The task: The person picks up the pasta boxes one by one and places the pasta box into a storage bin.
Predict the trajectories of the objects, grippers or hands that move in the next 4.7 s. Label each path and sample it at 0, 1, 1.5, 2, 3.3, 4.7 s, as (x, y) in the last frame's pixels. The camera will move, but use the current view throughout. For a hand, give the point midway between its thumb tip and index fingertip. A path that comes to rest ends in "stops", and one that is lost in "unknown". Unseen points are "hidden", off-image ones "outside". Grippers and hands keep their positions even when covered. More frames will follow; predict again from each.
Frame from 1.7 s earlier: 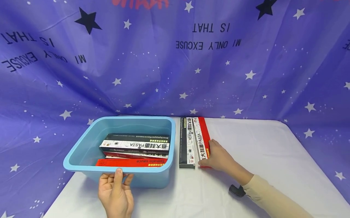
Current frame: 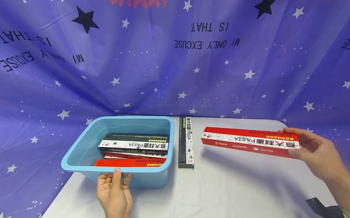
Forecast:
red pasta box: (250, 142) (151, 134) (124, 142) (117, 150) (129, 161) (129, 161)
black pasta box: (186, 142) (186, 142) (186, 142) (186, 142) (190, 140) (248, 143)
right hand: (286, 140) (174, 116) (132, 128) (132, 142) (196, 158) (281, 136)

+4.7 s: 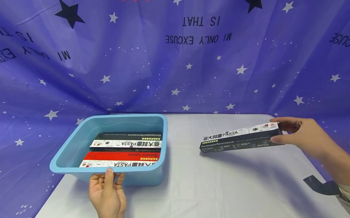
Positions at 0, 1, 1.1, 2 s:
black pasta box: (241, 138) (154, 117) (147, 120) (125, 138)
right hand: (272, 131) (177, 96) (164, 99) (149, 122)

